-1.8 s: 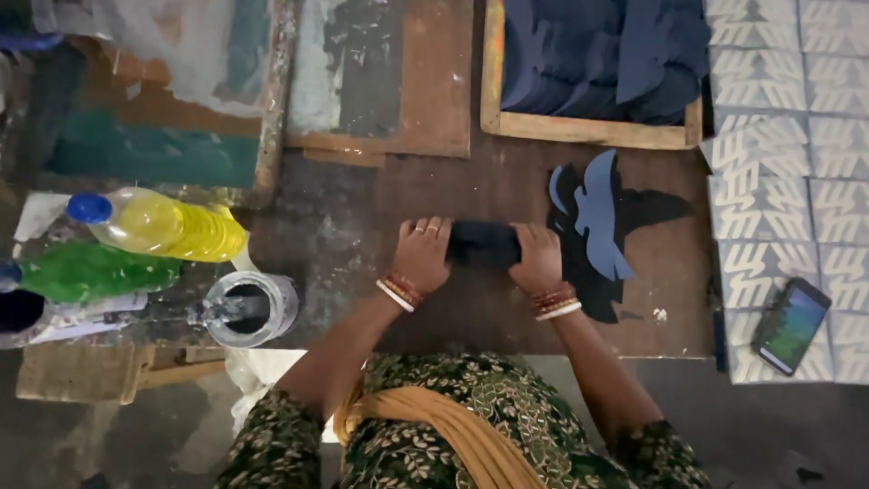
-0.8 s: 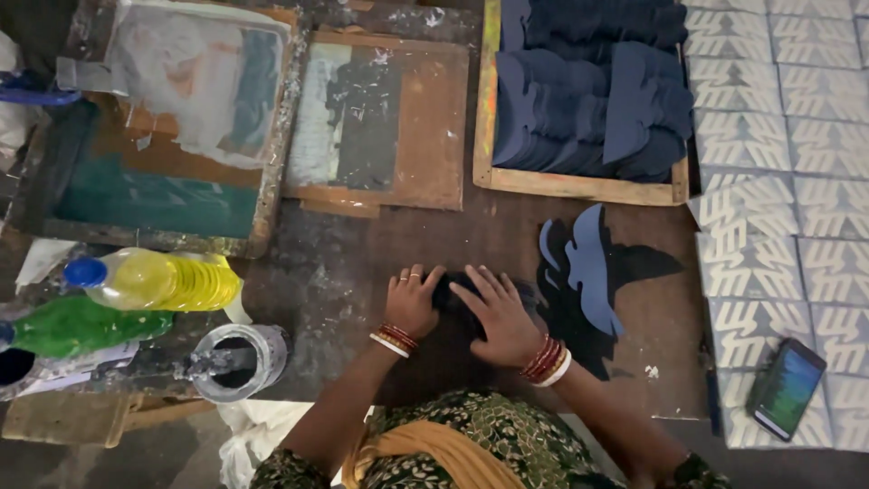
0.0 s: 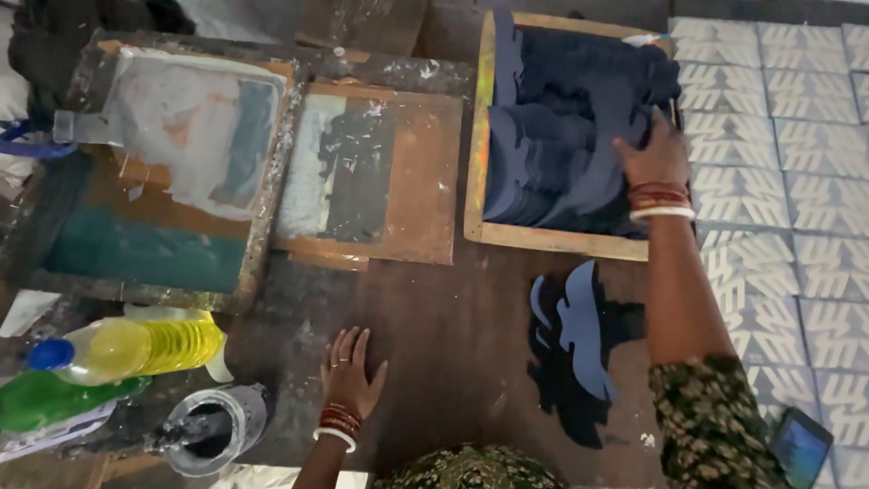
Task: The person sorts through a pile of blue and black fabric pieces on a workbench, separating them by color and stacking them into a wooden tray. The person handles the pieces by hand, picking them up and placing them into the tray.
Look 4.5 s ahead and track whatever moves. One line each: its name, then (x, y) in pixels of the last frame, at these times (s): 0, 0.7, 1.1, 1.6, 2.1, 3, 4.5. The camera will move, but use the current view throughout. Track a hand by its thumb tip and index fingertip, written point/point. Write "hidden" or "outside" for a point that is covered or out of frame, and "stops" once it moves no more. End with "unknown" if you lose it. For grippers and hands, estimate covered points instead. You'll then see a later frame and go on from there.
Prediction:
bunch of blue fabric cutouts: (584, 330) (587, 320) (493, 375) (465, 371) (472, 382) (470, 373) (464, 379)
curved blue fabric piece: (539, 303) (539, 303) (539, 303) (539, 303) (539, 303) (545, 329) hidden
left hand: (383, 362)/(364, 330) (387, 357)/(369, 331) (485, 362)/(501, 350) (464, 363)/(478, 347) (474, 374)/(484, 365) (484, 375)/(483, 341) (472, 361)/(477, 350)
right hand: (610, 145)/(652, 104) (578, 338)/(612, 317) (505, 377)/(506, 363) (551, 328)/(576, 321) (542, 357)/(535, 344) (551, 363)/(558, 352) (538, 374)/(560, 351)

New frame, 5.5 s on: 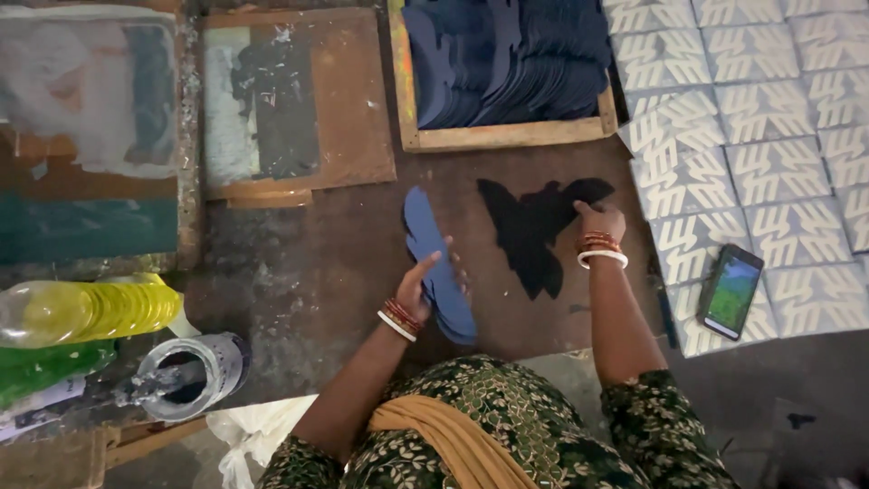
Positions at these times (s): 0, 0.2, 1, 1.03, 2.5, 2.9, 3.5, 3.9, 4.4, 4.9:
bunch of blue fabric cutouts: (437, 265) (438, 264) (446, 250) (446, 250) (444, 259) (438, 244) (476, 256) (486, 244) (507, 124) (524, 33)
curved black fabric piece: (576, 196) (592, 169) hidden hidden hidden hidden hidden hidden hidden hidden
curved black fabric piece: (505, 215) (505, 215) (505, 215) (505, 215) (530, 223) hidden hidden hidden hidden hidden
left hand: (437, 258)/(449, 239) (443, 255)/(452, 241) (448, 247)/(458, 232) (451, 248)/(458, 233) (442, 259)/(456, 236) (447, 235)/(463, 239) (421, 266)/(424, 238) (452, 250)/(462, 219) (398, 264)/(380, 237) (387, 291)/(363, 271)
right hand: (580, 199)/(598, 209) (590, 180)/(605, 182) (529, 243)/(552, 230) (528, 240)/(548, 229) (545, 225)/(555, 203) (469, 259)/(462, 219) (534, 266)/(546, 227) (525, 251)/(519, 225) (538, 158)/(548, 140) (531, 58)/(555, 19)

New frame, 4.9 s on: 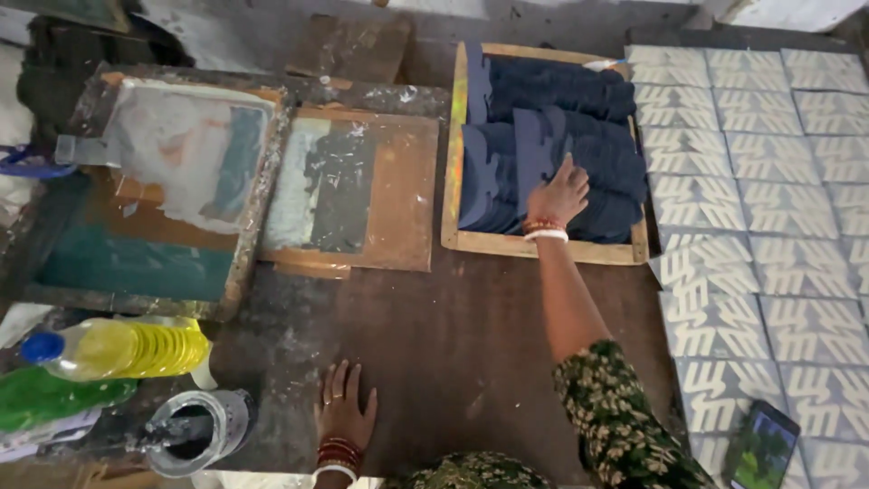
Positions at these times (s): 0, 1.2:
bunch of blue fabric cutouts: (539, 160) (518, 162)
smartphone with lit screen: (762, 447) (701, 306)
left hand: (373, 387)/(355, 362) (348, 402)/(336, 376)
right hand: (543, 183)/(567, 154) (682, 315)/(733, 304)

